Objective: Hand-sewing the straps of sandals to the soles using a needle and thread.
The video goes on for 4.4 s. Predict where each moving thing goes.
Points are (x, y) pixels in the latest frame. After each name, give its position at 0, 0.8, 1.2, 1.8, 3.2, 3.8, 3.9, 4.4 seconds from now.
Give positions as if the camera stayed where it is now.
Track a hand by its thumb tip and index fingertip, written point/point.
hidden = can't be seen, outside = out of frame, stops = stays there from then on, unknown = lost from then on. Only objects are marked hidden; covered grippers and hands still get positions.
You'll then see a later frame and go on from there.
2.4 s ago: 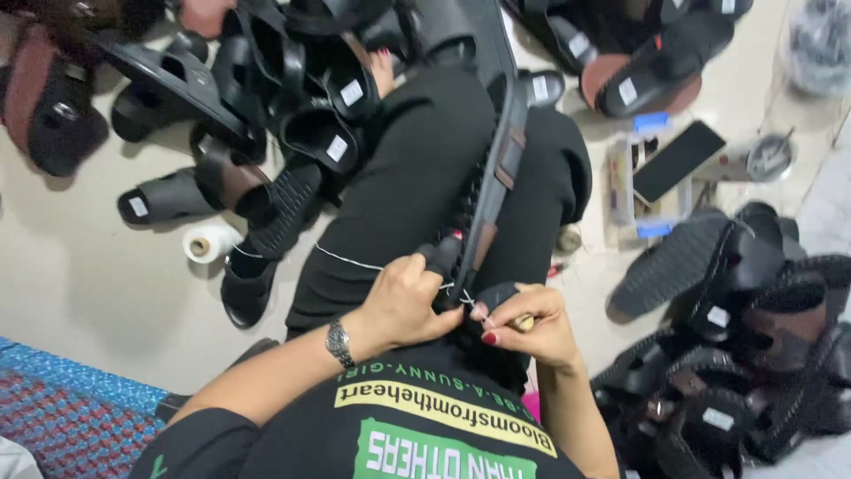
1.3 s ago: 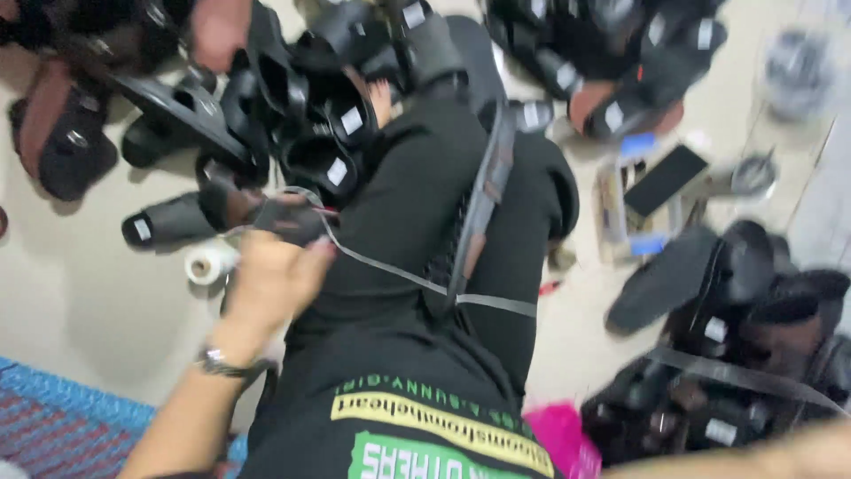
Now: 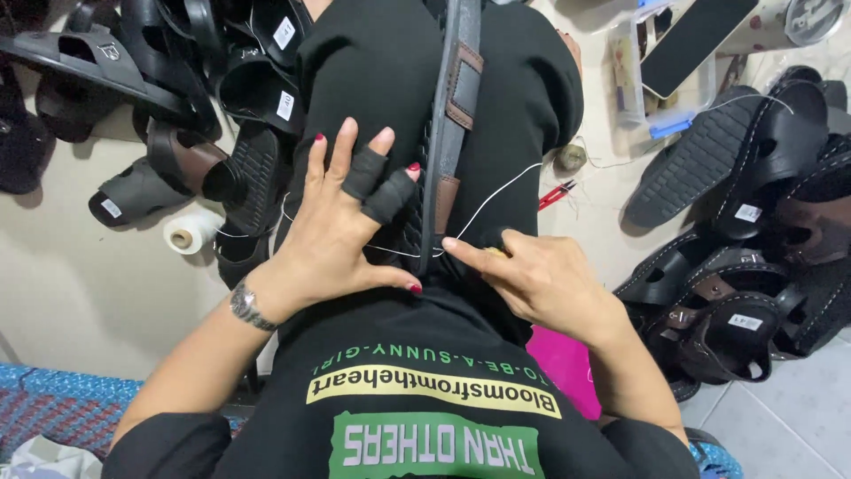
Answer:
wooden-handled sewing awl: (492, 254) hidden hidden (522, 285) (504, 269) (525, 233) (529, 227) (549, 193)
white sewing thread: (436, 254) (436, 254) (425, 251) (437, 249) (454, 243) (440, 244) stops
left hand: (413, 285)/(413, 174) (418, 270)/(394, 216) (405, 265)/(411, 242) (456, 265)/(409, 219) (442, 284)/(438, 205) (332, 229)/(328, 198) (400, 271)/(366, 260) (404, 301)/(363, 309)
right hand: (488, 271)/(451, 239) (454, 268)/(448, 242) (463, 257)/(456, 242) (491, 294)/(485, 266) (506, 256)/(480, 228) (763, 251)/(778, 240) (561, 253)/(569, 206) (511, 192)/(517, 199)

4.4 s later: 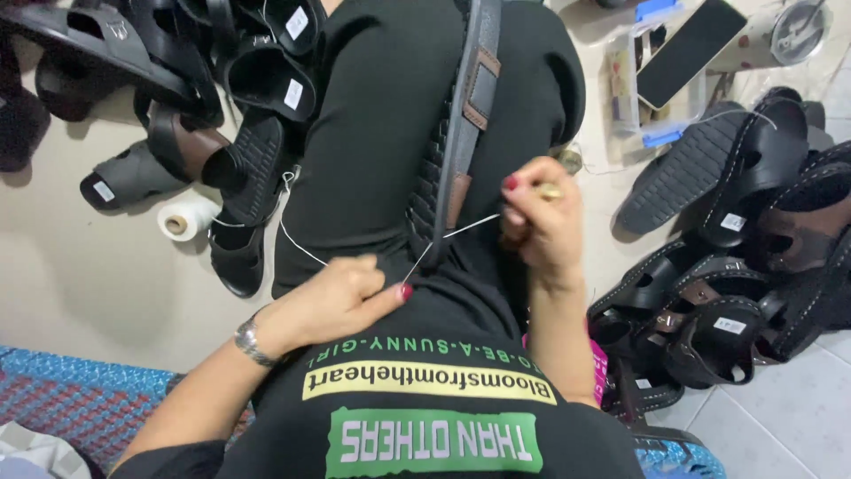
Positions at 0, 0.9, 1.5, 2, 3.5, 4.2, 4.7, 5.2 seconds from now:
wooden-handled sewing awl: (548, 193) (488, 246) hidden hidden hidden (545, 218) (499, 235) (496, 234)
left hand: (401, 296)/(358, 303) (424, 274)/(437, 174) (386, 279)/(405, 256) (452, 268)/(419, 216) (350, 230)/(341, 221) (379, 309)/(338, 317) (140, 201)/(69, 231) (430, 266)/(437, 173)
right hand: (512, 191)/(517, 198) (491, 266)/(452, 229) (466, 249)/(463, 233) (519, 287)/(489, 255) (711, 265)/(714, 267) (497, 216)/(501, 214) (495, 244)/(456, 221) (502, 254)/(459, 213)

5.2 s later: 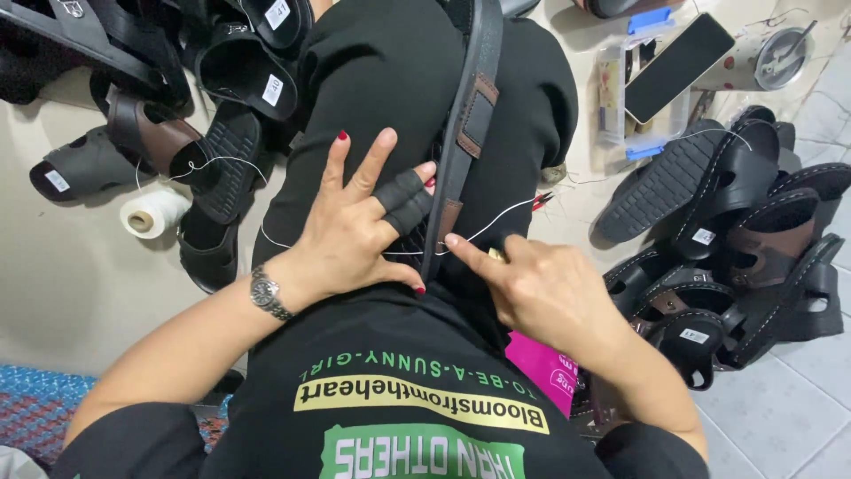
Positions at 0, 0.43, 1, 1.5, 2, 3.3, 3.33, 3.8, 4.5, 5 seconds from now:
wooden-handled sewing awl: (493, 255) hidden hidden hidden (517, 272) (496, 281) (503, 284) (503, 231) (503, 251) (493, 256)
left hand: (424, 283)/(435, 190) (428, 279)/(432, 189) (401, 272)/(415, 271) (448, 283)/(422, 242) (446, 305)/(428, 208) (387, 310)/(366, 311) (391, 308)/(383, 306) (393, 310)/(348, 322) (422, 288)/(437, 173) (428, 284)/(444, 180)
right hand: (498, 275)/(457, 233) (477, 270)/(443, 235) (464, 261)/(462, 239) (487, 273)/(454, 249) (470, 289)/(474, 281) (469, 276)/(462, 264) (473, 280)/(467, 271) (468, 225)/(473, 234) (493, 269)/(463, 237) (495, 273)/(456, 233)

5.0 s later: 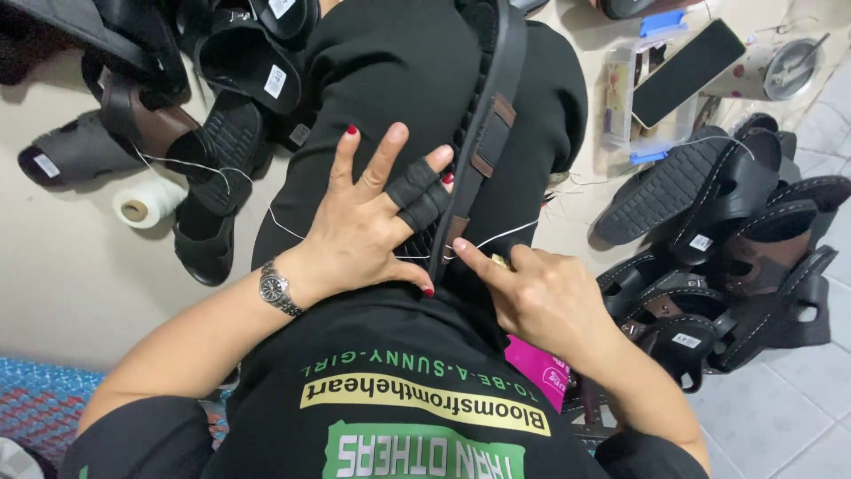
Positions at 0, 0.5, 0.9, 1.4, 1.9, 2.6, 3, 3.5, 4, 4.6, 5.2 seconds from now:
wooden-handled sewing awl: (499, 262) (506, 271) (513, 277) (505, 265) (504, 267) hidden hidden hidden (519, 272) (524, 259) (477, 275)
white sewing thread: (441, 257) (441, 257) (441, 257) (441, 257) (441, 257) (441, 257) (441, 251) (441, 246) (452, 253) (460, 247) (447, 239)
left hand: (431, 287)/(452, 184) (433, 288)/(423, 176) (438, 279)/(447, 179) (425, 291)/(445, 184) (426, 291)/(446, 187) (428, 290)/(441, 184) (396, 278)/(415, 264) (448, 278)/(433, 250) (456, 300)/(426, 213) (456, 285)/(430, 229) (393, 252)/(389, 226)
right hand: (499, 280)/(462, 238) (471, 264)/(473, 238) (526, 309)/(482, 244) (497, 280)/(465, 240) (496, 281)/(463, 236) (468, 265)/(441, 238) (474, 258)/(472, 243) (488, 276)/(455, 251) (467, 283)/(471, 276) (502, 244)/(498, 242) (481, 248)/(478, 233)

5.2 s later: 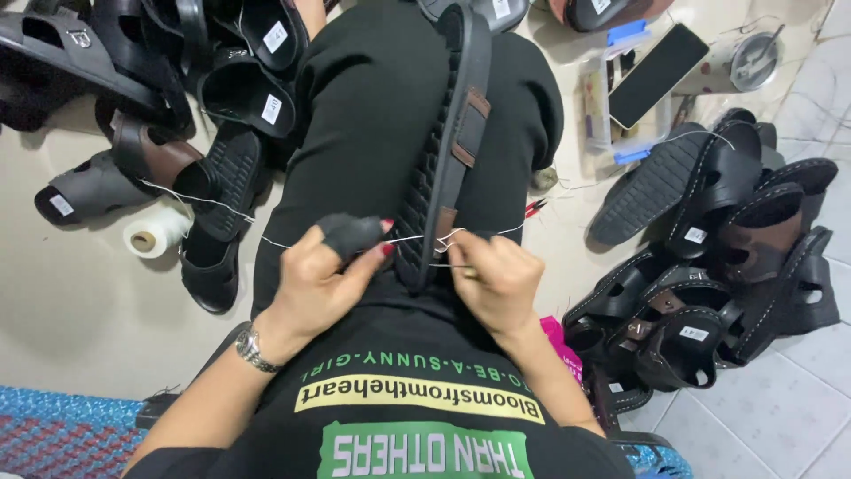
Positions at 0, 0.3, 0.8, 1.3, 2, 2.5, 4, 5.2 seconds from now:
black sandal with brown strap tabs: (449, 146) (449, 146) (449, 146) (449, 146) (451, 151) (460, 152) (457, 148) (473, 149)
wooden-handled sewing awl: (467, 270) (814, 330) (511, 277) (547, 209) (495, 244) hidden hidden (540, 263)
white sewing thread: (436, 239) (435, 244) (432, 244) (440, 237) (435, 245) (435, 245) (432, 241) (456, 244)
left hand: (382, 251)/(377, 226) (194, 194)/(162, 153) (392, 284)/(416, 268) (383, 307)/(355, 328) (417, 280)/(433, 166) (425, 283)/(439, 179) (411, 256)/(409, 239) (467, 275)/(433, 203)
right hand: (469, 244)/(464, 230) outside (469, 281)/(468, 271) (509, 192)/(512, 194) (489, 260)/(455, 228) (467, 265)/(445, 238) (456, 247)/(452, 231) (506, 286)/(509, 287)

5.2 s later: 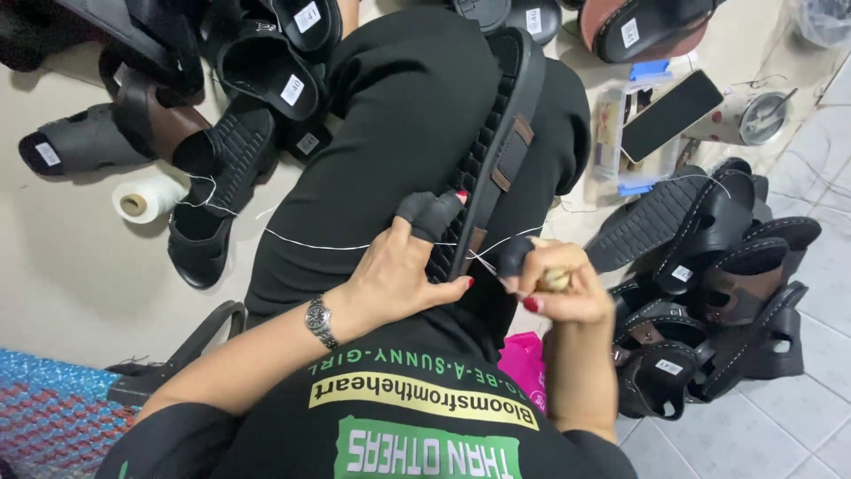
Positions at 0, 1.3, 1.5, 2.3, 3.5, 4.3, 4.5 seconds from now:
black sandal with brown strap tabs: (495, 160) (489, 154) (489, 154) (476, 160) (489, 157) (486, 157) (479, 155)
wooden-handled sewing awl: (555, 279) (574, 216) (565, 188) (510, 247) hidden hidden (504, 249)
white sewing thread: (468, 251) (468, 234) (455, 231) (453, 240) (451, 233) (456, 237) (456, 237)
left hand: (475, 284)/(448, 208) (446, 249)/(405, 232) (409, 293)/(373, 312) (424, 275)/(457, 167) (450, 270)/(435, 234) (415, 277)/(441, 162) (426, 277)/(458, 174)
right hand: (519, 299)/(521, 300) (559, 224)/(549, 228) (539, 174)/(540, 186) (503, 260)/(472, 225) (477, 247)/(469, 228) (506, 264)/(478, 224) (503, 261)/(470, 223)

